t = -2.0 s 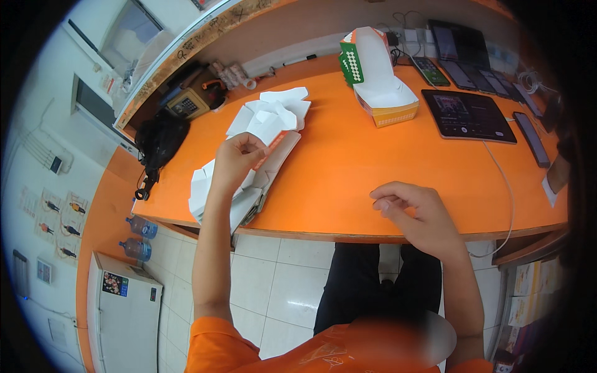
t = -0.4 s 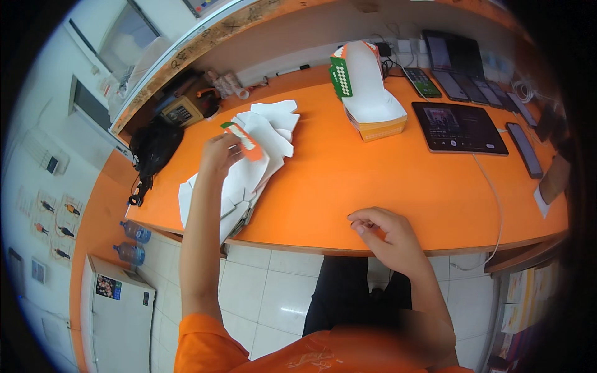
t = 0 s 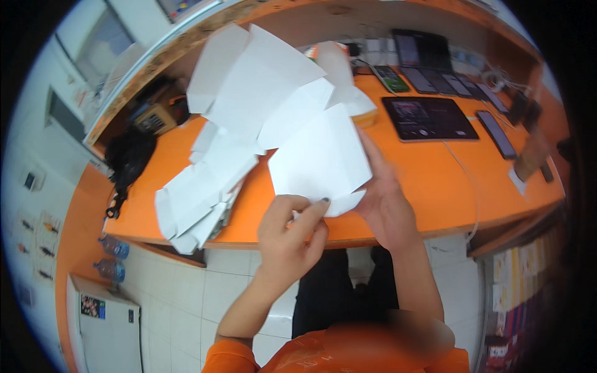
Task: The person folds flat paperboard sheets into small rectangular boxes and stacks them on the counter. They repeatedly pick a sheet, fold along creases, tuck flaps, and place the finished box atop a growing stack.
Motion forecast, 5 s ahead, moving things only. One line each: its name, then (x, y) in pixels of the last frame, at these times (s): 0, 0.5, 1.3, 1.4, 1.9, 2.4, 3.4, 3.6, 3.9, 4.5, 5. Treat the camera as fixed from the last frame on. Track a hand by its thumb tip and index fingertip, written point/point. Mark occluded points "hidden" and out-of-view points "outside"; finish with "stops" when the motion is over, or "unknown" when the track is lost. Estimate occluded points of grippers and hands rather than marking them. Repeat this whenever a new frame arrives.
printed paperboard clamshell box: (285, 117) (281, 153) (283, 244) (281, 247) (276, 212) (297, 212) (300, 234) (292, 219) (300, 231) (297, 224) (298, 220)
left hand: (314, 220)/(318, 208) (368, 220)/(363, 213) (355, 244)/(356, 236) (358, 249)/(358, 241) (357, 262)/(356, 241) (347, 246)/(318, 215) (350, 236)/(339, 217) (350, 240)/(338, 210) (338, 235)/(327, 198) (334, 243)/(325, 211) (342, 240)/(331, 213)
right hand: (406, 163)/(349, 133) (379, 204)/(367, 179) (371, 238)/(373, 231) (370, 243)/(372, 236) (373, 261)/(374, 257) (378, 246)/(386, 239) (369, 271)/(367, 255) (370, 260)/(368, 246) (360, 240)/(351, 231) (360, 223)/(353, 217) (361, 238)/(358, 228)

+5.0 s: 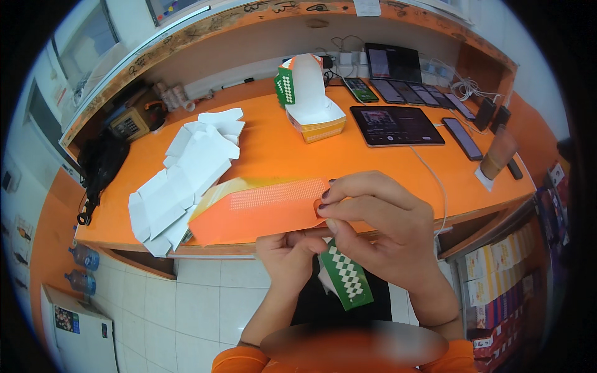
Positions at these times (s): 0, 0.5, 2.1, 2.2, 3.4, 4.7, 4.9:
printed paperboard clamshell box: (275, 213) (286, 228) (315, 228) (316, 228) (292, 178) (274, 231) (277, 229)
left hand: (317, 231)/(305, 207) (331, 231)/(319, 215) (319, 232)/(313, 219) (319, 231)/(314, 219) (332, 226)/(336, 224) (326, 242)/(319, 221) (324, 248)/(316, 223)
right hand: (336, 226)/(333, 216) (345, 244)/(342, 237) (343, 232)/(342, 219) (343, 236)/(341, 223) (367, 211)/(362, 190) (333, 250)/(334, 228) (336, 256)/(344, 211)

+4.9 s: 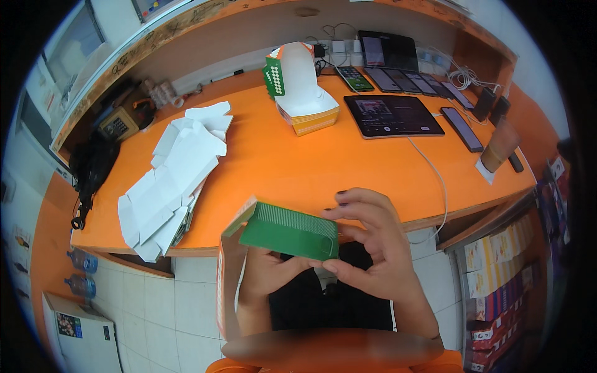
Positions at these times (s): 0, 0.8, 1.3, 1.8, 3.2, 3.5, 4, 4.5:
printed paperboard clamshell box: (266, 233) (262, 210) (275, 233) (270, 235) (294, 193) (274, 205) (279, 197) (272, 208)
left hand: (317, 251)/(308, 225) (305, 225)/(290, 207) (303, 222)/(296, 207) (290, 221)/(284, 206) (295, 220)/(289, 205) (318, 221)/(313, 215) (316, 222)/(309, 213) (310, 223)/(308, 222)
right hand: (330, 260)/(338, 213) (338, 230)/(330, 199) (328, 219)/(330, 205) (325, 229)/(326, 214) (331, 234)/(331, 214) (330, 227)/(338, 214) (335, 218)/(341, 209) (328, 224)/(334, 210)

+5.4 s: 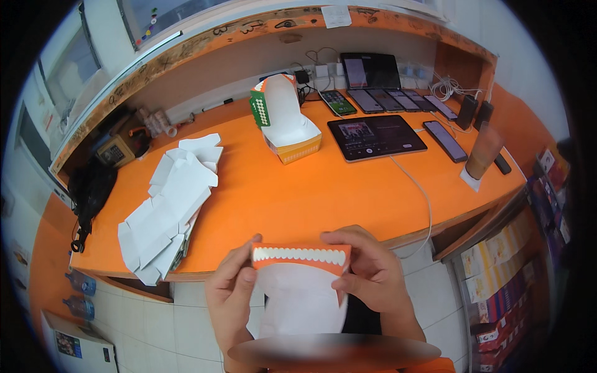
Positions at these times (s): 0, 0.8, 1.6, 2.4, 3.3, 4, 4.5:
printed paperboard clamshell box: (300, 284) (289, 295) (264, 231) (277, 206) (287, 213) (284, 93) (281, 111)
left hand: (249, 266)/(245, 241) (258, 329)/(246, 304) (174, 215)/(191, 223) (209, 175)/(239, 165) (249, 207)/(272, 199) (263, 79)/(261, 99) (263, 103)/(260, 116)
right hand: (329, 282)/(326, 240) (323, 308)/(329, 293) (316, 239)/(343, 182) (313, 223)/(304, 181) (319, 192)/(310, 207) (300, 76)/(292, 82) (293, 100)/(297, 107)

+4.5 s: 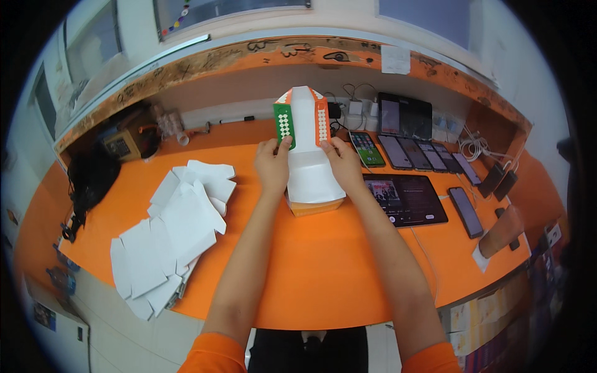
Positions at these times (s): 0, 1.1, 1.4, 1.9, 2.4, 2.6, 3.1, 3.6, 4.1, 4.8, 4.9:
printed paperboard clamshell box: (306, 149) (316, 153) (318, 155) (321, 166) (319, 176) (315, 170) (315, 165) stops
printed paperboard box sheet: (169, 238) (169, 238) (169, 238) (169, 238) (169, 238) (169, 238) (148, 240) (157, 249) (237, 271) (227, 336) (228, 338)
left hand: (290, 138)/(283, 151) (299, 144)/(289, 153) (303, 145)/(293, 154) (306, 155)/(294, 162) (301, 163)/(290, 155) (283, 174)/(269, 170) (198, 234)/(190, 238) (146, 226)/(150, 228) (315, 332)/(300, 300) (302, 334)/(309, 332) (304, 335)/(310, 331)
right hand: (323, 143)/(324, 149) (331, 150)/(335, 161) (333, 152)/(339, 156) (336, 160)/(349, 162) (329, 181)/(332, 165) (327, 173)/(331, 156) (309, 223)/(309, 215) (232, 299)/(220, 285) (312, 314)/(308, 280) (321, 342)/(316, 333) (322, 342)/(318, 335)

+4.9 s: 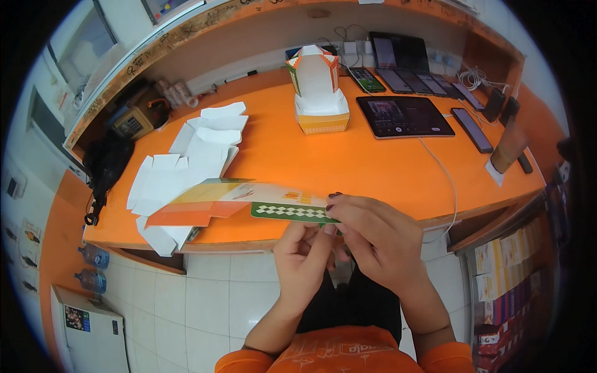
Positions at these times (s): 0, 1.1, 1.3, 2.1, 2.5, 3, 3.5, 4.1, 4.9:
printed paperboard box sheet: (244, 200) (260, 223) (263, 202) (300, 159) (259, 206) (254, 201) (270, 209) (269, 234) (334, 232)
left hand: (327, 226)/(332, 222) (338, 244)/(326, 217) (301, 259)/(276, 212) (347, 226)/(330, 201) (344, 230)/(329, 206) (319, 226)/(305, 206) (317, 231)/(294, 201) (329, 242)/(307, 213) (310, 227)/(313, 208)
right hand: (346, 223)/(339, 209) (353, 251)/(352, 238) (354, 240)/(352, 226) (344, 196)/(349, 184) (340, 196)/(335, 183) (344, 206)/(346, 192) (322, 225)/(328, 216) (331, 243)/(329, 236) (348, 234)/(353, 216)

